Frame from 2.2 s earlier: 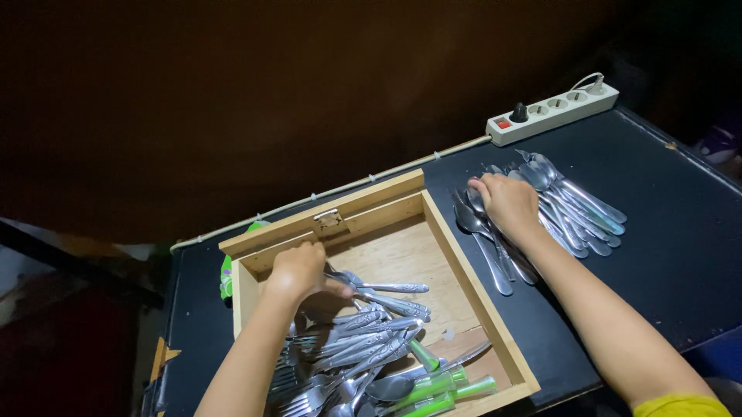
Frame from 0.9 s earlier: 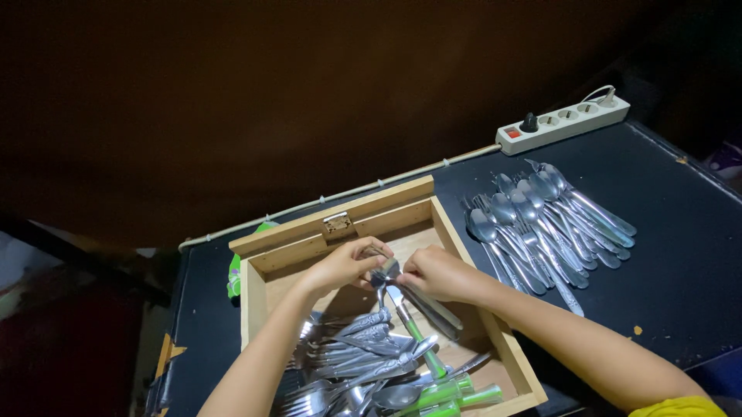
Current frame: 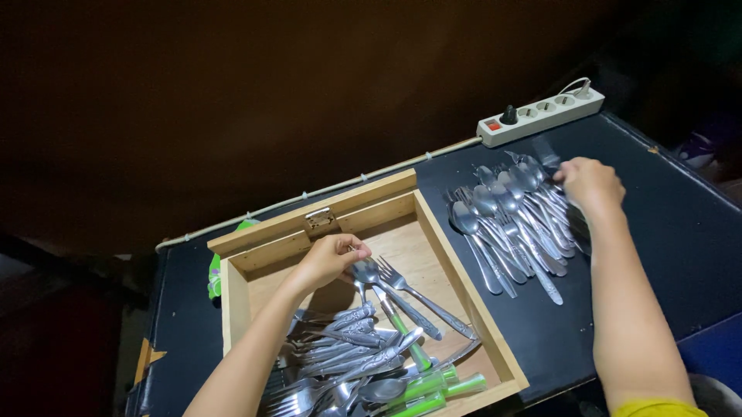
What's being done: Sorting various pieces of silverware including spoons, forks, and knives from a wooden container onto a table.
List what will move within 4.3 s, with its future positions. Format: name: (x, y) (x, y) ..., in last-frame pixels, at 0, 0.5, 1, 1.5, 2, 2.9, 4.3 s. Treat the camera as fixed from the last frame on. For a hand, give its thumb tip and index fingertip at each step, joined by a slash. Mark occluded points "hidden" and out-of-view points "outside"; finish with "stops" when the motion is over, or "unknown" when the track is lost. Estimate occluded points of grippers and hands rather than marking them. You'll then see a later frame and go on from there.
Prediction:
steel fork: (561, 180) (576, 196) (576, 194) (577, 192) hidden hidden hidden
steel spoon with patterned handle: (398, 299) (404, 304) (399, 300) (405, 275) (545, 162) (565, 186) hidden
steel fork: hidden hidden hidden (378, 296) (368, 271) (383, 249) (564, 184)
left hand: (366, 255)/(368, 256) (364, 260)/(368, 254) (366, 253)/(369, 247) (374, 242)/(378, 224) (349, 211)/(356, 207) (337, 200)/(349, 191) (332, 199)/(344, 193)
right hand: (569, 164)/(560, 179) (570, 193)/(573, 189) (560, 169)/(564, 169) (395, 270)/(406, 273) (540, 155)/(541, 163) (484, 166)/(473, 165) (422, 229)/(426, 230)

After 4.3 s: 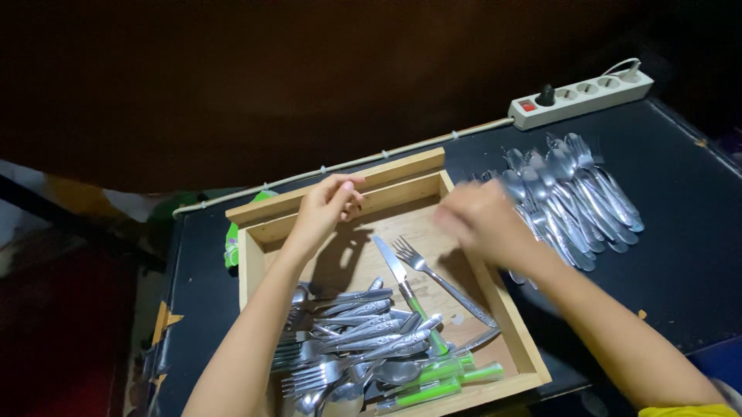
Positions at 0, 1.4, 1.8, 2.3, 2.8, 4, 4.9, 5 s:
steel fork with patterned handle: (445, 284) (445, 284) (443, 288) (416, 243) (574, 152) (601, 179) stops
green-handled knife: (408, 293) (612, 174) (609, 178) (624, 183) stops
heap of mixed cutlery: (362, 345) (362, 345) (362, 345) (362, 345) (362, 345) (345, 342) (358, 272) (356, 272)
left hand: (348, 183)/(361, 177) (419, 262)/(427, 237) (410, 256)/(414, 247) (376, 198)/(383, 189) (365, 188)/(368, 167) (348, 179)/(361, 171) (344, 177)/(356, 169) (343, 176)/(355, 168)
right hand: (440, 218)/(444, 219) (614, 168)/(618, 167) (606, 168)/(608, 164) (417, 248)/(411, 248) (574, 142)/(578, 149) (411, 406)/(339, 326) (388, 300)/(374, 246) (390, 294)/(380, 246)

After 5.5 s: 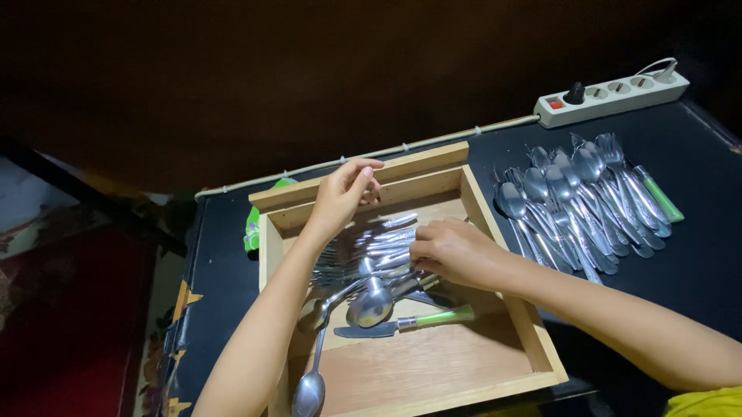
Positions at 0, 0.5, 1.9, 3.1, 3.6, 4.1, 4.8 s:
large steel spoon: (400, 290) (547, 153) (540, 216) stops
steel fork: hidden hidden (409, 260) (596, 159) (619, 178) (645, 187) hidden
steel fork: hidden hidden hidden (408, 245) (399, 228) (441, 252) (609, 178)
left hand: (368, 169)/(380, 162) (410, 238)/(412, 225) (433, 260)/(430, 250) (420, 224)/(421, 236) (474, 274)/(443, 287) (505, 347)/(478, 336) (409, 230)/(405, 221)
right hand: (422, 267)/(421, 260) (532, 142)/(526, 120) (439, 249)/(448, 242) (605, 178)/(595, 149) (594, 163)/(597, 144) (435, 253)/(430, 277) (605, 168)/(608, 163)

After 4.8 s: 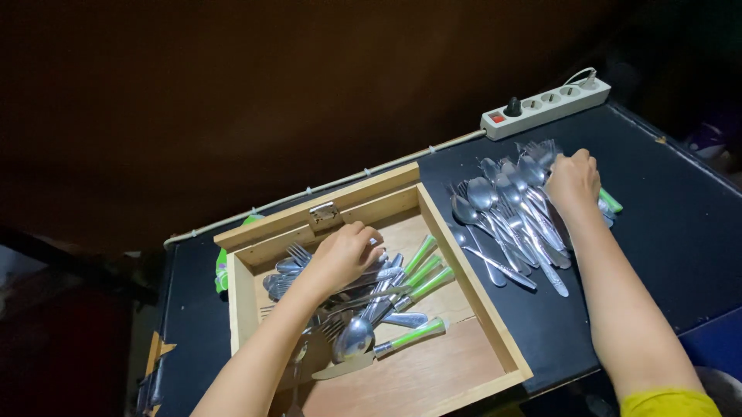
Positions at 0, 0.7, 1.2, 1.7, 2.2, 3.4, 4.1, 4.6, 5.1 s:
steel fork: (560, 180) (573, 187) hidden hidden hidden hidden hidden hidden hidden
steel spoon: (354, 257) (358, 249) (393, 228) (504, 165) (540, 203) (540, 203) hidden hidden hidden
green-handled knife: (384, 349) (384, 349) (384, 349) (384, 349) (384, 349) (487, 221) (482, 220) (475, 258) (476, 220)
left hand: (378, 251)/(374, 243) (384, 250)/(380, 243) (384, 238)/(383, 239) (385, 259)/(372, 222) (356, 235)/(354, 252) (359, 239)/(359, 241) (364, 243)/(361, 241) stops
right hand: (556, 171)/(558, 166) (475, 173)/(470, 172) (446, 212)/(451, 223) (502, 170)/(499, 164) (514, 165)/(511, 161) (496, 252)/(502, 246) (482, 237)/(494, 228) (485, 282)/(468, 265) (487, 233)/(472, 210)

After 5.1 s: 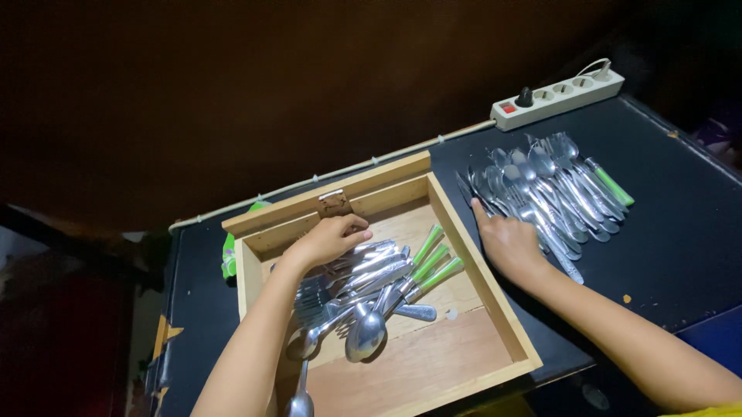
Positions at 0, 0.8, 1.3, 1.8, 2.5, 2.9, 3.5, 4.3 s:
green-handled knife: (481, 211) (484, 226) stops
steel fork: hidden (362, 280) (371, 260) (551, 178) (560, 198) hidden hidden hidden
green-handled knife: (412, 281) (412, 281) (412, 281) (412, 281) (406, 286) (403, 288) (408, 278) (604, 163)
right hand: (492, 224)/(477, 201) (389, 283)/(390, 269) (405, 238)/(402, 238) (574, 188)/(579, 193) (416, 263)/(400, 250) (403, 290)/(408, 258) (398, 253)/(408, 242) (622, 169)/(613, 159)

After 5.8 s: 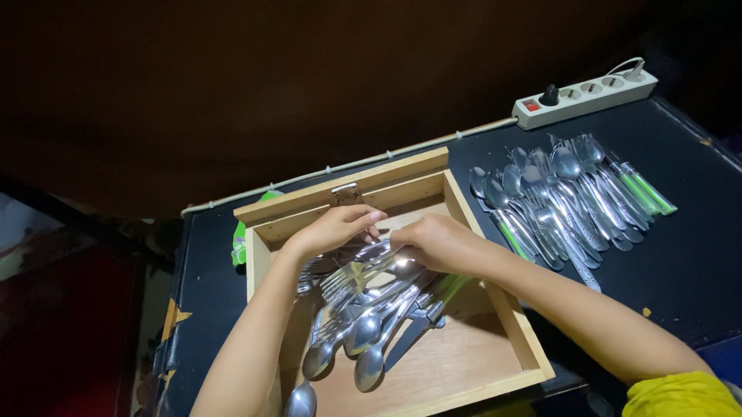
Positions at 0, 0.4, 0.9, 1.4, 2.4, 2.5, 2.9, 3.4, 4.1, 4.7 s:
steel fork: (369, 266) (389, 244) (548, 156) (576, 193) (586, 191) (586, 191) hidden hidden hidden hidden
steel fork: hidden hidden (394, 252) (399, 243) (608, 136) (623, 159) (610, 174) (617, 182) hidden hidden
steel fork with patterned handle: hidden hidden (384, 250) (384, 241) (394, 235) (393, 234) (402, 237) (404, 254) (629, 165) (625, 177)
left hand: (378, 213)/(384, 219) (383, 268)/(389, 250) (379, 256)/(391, 252) (380, 238)/(388, 240) (389, 237)/(396, 238) (389, 239)/(397, 238) (392, 244)/(405, 236) (413, 255)/(414, 249) (386, 224)/(386, 215) (387, 259)/(386, 241)
right hand: (405, 254)/(402, 253) (412, 235)/(410, 237) (552, 167)/(546, 171) (577, 187)/(577, 191) (609, 146)/(599, 130) (636, 165)/(628, 147) (612, 153)/(611, 138) (417, 249)/(427, 238) (644, 171)/(633, 161) (467, 234)/(454, 232)

